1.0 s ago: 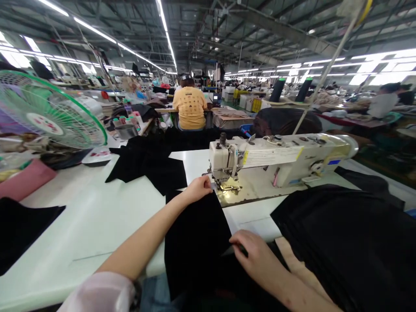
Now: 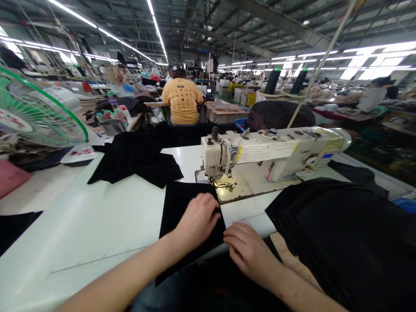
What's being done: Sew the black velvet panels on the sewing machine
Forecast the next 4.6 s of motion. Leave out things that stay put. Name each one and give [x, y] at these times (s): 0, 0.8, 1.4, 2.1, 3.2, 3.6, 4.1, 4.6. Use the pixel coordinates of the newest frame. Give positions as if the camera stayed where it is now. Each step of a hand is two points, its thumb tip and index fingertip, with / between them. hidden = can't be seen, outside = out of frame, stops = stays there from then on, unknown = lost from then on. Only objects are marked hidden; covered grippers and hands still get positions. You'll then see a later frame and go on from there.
black velvet panel: [185, 221] [186, 177] [175, 175] [162, 176] [159, 179] stops
black velvet panel: hidden hidden [323, 206] [338, 224] [254, 257] [244, 207] [222, 234] [208, 250]
left hand: [215, 215]/[216, 211] [206, 192]/[213, 193] [189, 184]/[183, 169] [187, 188]/[184, 182] [220, 183]/[213, 187] [204, 181]/[193, 176] unknown
right hand: [233, 244]/[220, 244] [219, 195]/[212, 193] [299, 209]/[294, 204] [307, 221]/[312, 225] [279, 292]/[277, 222] [284, 211]/[277, 201] unknown

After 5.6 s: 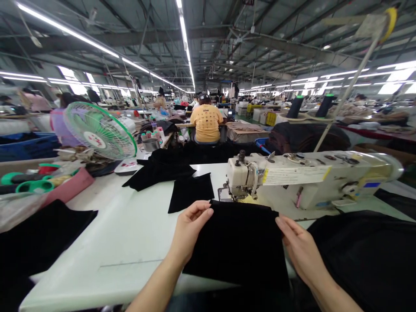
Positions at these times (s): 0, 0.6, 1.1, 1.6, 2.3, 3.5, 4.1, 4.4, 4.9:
black velvet panel: [237, 244] [240, 243] [238, 244] [257, 233] [234, 240] [222, 245] [221, 234] [221, 214] [215, 192]
left hand: [212, 210]/[212, 210] [212, 203]/[209, 204] [210, 205]/[207, 206] [211, 204]/[201, 203] unknown
right hand: [276, 219]/[271, 216] [279, 219]/[279, 215] [281, 220]/[279, 215] [287, 215]/[284, 215] [268, 275]/[269, 271] [261, 271]/[253, 276] [261, 275]/[249, 273] [250, 244]/[242, 242] [241, 216]/[236, 211]

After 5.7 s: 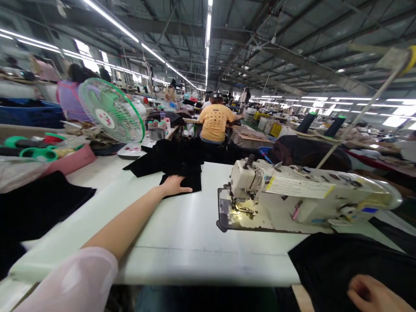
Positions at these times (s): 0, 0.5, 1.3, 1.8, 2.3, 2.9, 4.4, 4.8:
black velvet panel: [182, 179] [173, 182] stops
black velvet panel: hidden hidden [289, 243] [314, 182] [241, 279] [228, 247] [244, 239] [264, 232]
left hand: [191, 190]/[188, 177] [206, 207]/[208, 194] [248, 202]/[241, 203] unknown

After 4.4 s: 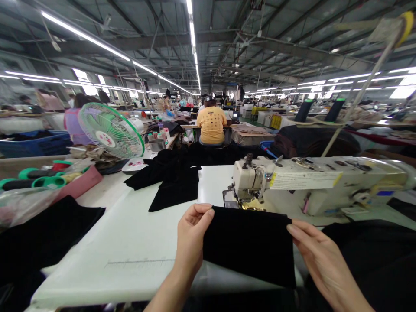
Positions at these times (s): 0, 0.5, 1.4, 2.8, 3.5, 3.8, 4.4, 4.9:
black velvet panel: [248, 244] [244, 236] [218, 255] [220, 220] [216, 188] [215, 189] [196, 186] [203, 192]
black velvet panel: hidden hidden hidden hidden hidden [398, 277] [377, 278] [405, 290]
left hand: [213, 209]/[209, 211] [216, 212]/[202, 210] [237, 209]/[236, 207] [238, 253]/[251, 247] [236, 207]/[241, 205] [227, 203]/[224, 191] [205, 201]/[203, 190] [221, 209]/[224, 202]
right hand: [288, 225]/[287, 220] [294, 222]/[291, 221] [264, 283]/[254, 279] [257, 251]/[249, 251] [254, 224]/[246, 217] [328, 249]/[319, 243] [367, 276]/[375, 283] [372, 265]/[375, 270]

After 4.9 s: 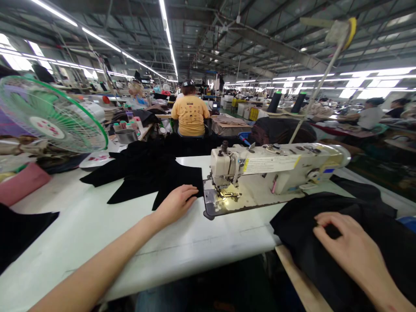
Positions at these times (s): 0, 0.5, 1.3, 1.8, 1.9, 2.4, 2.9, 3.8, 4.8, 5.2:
black velvet panel: [332, 238] [247, 218] [267, 161] [227, 258] [227, 254] [224, 235] [219, 229] [225, 224] [208, 232] [200, 246]
left hand: [197, 198]/[200, 192] [238, 194]/[233, 194] [194, 122]/[182, 113] unknown
right hand: [314, 225]/[316, 229] [257, 210]/[247, 209] [335, 171]/[334, 160] [265, 252]/[279, 269] [257, 234]/[269, 245] [250, 217]/[254, 219] [251, 207]/[249, 203] [260, 201]/[259, 198] [240, 254]/[243, 253] [241, 258]/[233, 263]

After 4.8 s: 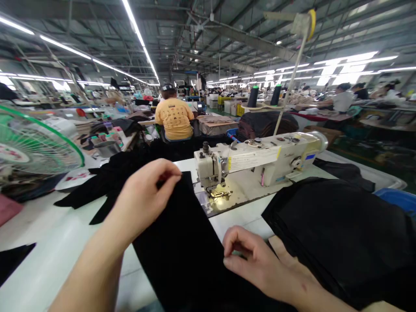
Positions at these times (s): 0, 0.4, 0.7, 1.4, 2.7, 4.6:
black velvet panel: [182, 247] [190, 257] [189, 244] [189, 224] [180, 191] hidden
left hand: [178, 182]/[180, 183] [202, 204]/[202, 205] [203, 197]/[203, 194] [213, 244]/[221, 238] [182, 189]/[175, 176] unknown
right hand: [226, 259]/[229, 257] [235, 260]/[227, 266] [231, 252]/[225, 257] [232, 254]/[221, 253] [235, 229]/[229, 220] [228, 222]/[228, 219]

